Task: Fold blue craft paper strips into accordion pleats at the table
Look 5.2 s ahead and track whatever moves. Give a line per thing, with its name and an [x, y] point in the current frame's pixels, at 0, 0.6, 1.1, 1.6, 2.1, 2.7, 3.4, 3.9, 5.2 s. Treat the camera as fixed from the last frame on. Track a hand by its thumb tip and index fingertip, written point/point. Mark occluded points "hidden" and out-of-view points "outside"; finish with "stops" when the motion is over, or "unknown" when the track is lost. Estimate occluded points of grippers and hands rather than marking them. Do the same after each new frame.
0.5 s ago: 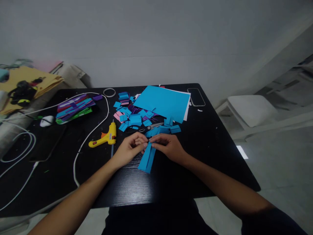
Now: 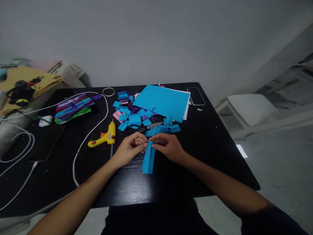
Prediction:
left hand: [149, 144]/[147, 142] [149, 144]/[147, 142] [144, 152]/[154, 151] [146, 153]/[149, 148] [147, 151]/[148, 148] [146, 148]/[151, 143] [147, 149]/[148, 143] [147, 149]/[148, 145] [147, 150]/[147, 147]

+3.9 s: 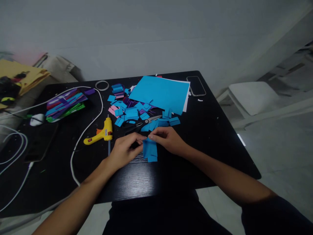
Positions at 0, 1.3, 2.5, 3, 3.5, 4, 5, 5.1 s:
pleated blue paper piece: [150, 149] [151, 151] [151, 155] [151, 156] [150, 154] [150, 154] [152, 158] [152, 158]
left hand: [145, 144]/[146, 139] [146, 145]/[146, 142] [146, 148]/[148, 145] [147, 149]/[149, 146] [147, 148]/[149, 144] [147, 147]/[148, 143] [147, 148]/[146, 145] [147, 148]/[146, 146]
right hand: [148, 137]/[149, 140] [148, 142]/[147, 141] [152, 144]/[149, 145] [154, 146]/[150, 146] [155, 143]/[150, 143] [153, 147]/[149, 148] [156, 147]/[152, 150] [155, 147]/[152, 150]

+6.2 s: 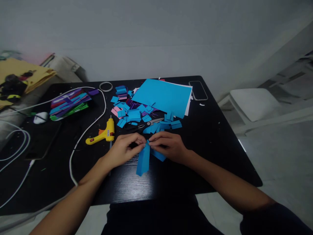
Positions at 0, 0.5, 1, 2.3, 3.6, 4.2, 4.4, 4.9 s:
pleated blue paper piece: [146, 155] [147, 157] [150, 155] [152, 157] [152, 158] [152, 159] [151, 160] [148, 160]
left hand: [145, 145]/[146, 145] [146, 146]/[147, 145] [147, 147]/[147, 146] [148, 149]/[146, 148] [148, 150]/[147, 153] [149, 150]/[147, 154] [149, 152]/[148, 154] [147, 152]/[147, 152]
right hand: [151, 146]/[149, 147] [151, 147]/[150, 148] [151, 145]/[149, 147] [151, 152]/[149, 148] [150, 154]/[149, 148] [149, 155]/[148, 149] [150, 154]/[147, 149] [151, 152]/[150, 153]

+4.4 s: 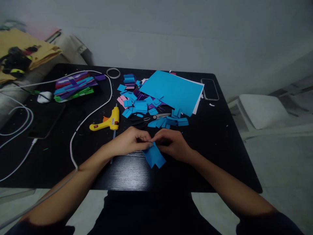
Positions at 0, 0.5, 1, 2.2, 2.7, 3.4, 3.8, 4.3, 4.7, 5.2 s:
pleated blue paper piece: [154, 154] [151, 154] [146, 144] [148, 155] [153, 143] [150, 144] [158, 144] [153, 153] [152, 152] [152, 150]
left hand: [153, 145]/[151, 148] [151, 145]/[150, 145] [151, 138]/[153, 138] [152, 142]/[150, 144] [147, 142]/[152, 136] [148, 141]/[150, 139] [144, 134]/[150, 132] [153, 143]/[153, 143] [154, 141]/[153, 142] [153, 139]/[151, 141]
right hand: [153, 148]/[151, 142] [155, 146]/[154, 146] [154, 145]/[153, 143] [153, 147]/[150, 142] [155, 141]/[157, 136] [157, 145]/[156, 131] [157, 140]/[155, 133] [154, 146]/[151, 141] [154, 146]/[152, 140] [154, 144]/[154, 140]

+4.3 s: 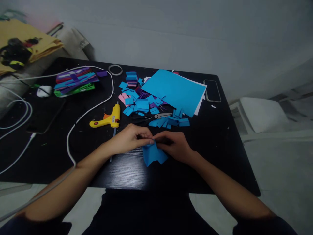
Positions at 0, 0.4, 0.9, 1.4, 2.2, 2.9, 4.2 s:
pleated blue paper piece: [153, 153] [152, 152] [152, 149] [154, 150] [152, 149] [152, 149] [151, 144]
left hand: [154, 142]/[153, 142] [154, 141]/[154, 142] [154, 139]/[151, 141] [153, 139]/[149, 142] [153, 140]/[150, 144] [149, 135]/[151, 138] [149, 132]/[152, 133]
right hand: [154, 145]/[151, 140] [154, 145]/[153, 139] [154, 143]/[154, 139] [154, 143]/[153, 139] [153, 145]/[151, 139] [154, 147]/[153, 141] [160, 130]/[160, 125]

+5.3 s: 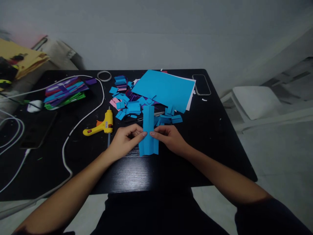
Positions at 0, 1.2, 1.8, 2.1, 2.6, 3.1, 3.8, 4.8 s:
left hand: [147, 134]/[144, 137] [149, 138]/[144, 142] [148, 141]/[146, 143] [148, 136]/[147, 140] [147, 135]/[146, 137] [148, 137]/[146, 141] [148, 135]/[142, 141] [149, 134]/[147, 136]
right hand: [149, 135]/[151, 138] [147, 136]/[156, 142] [148, 138]/[161, 142] [148, 138]/[161, 141] [148, 137]/[161, 140] [147, 137]/[159, 140] [147, 136]/[153, 141] [150, 133]/[152, 135]

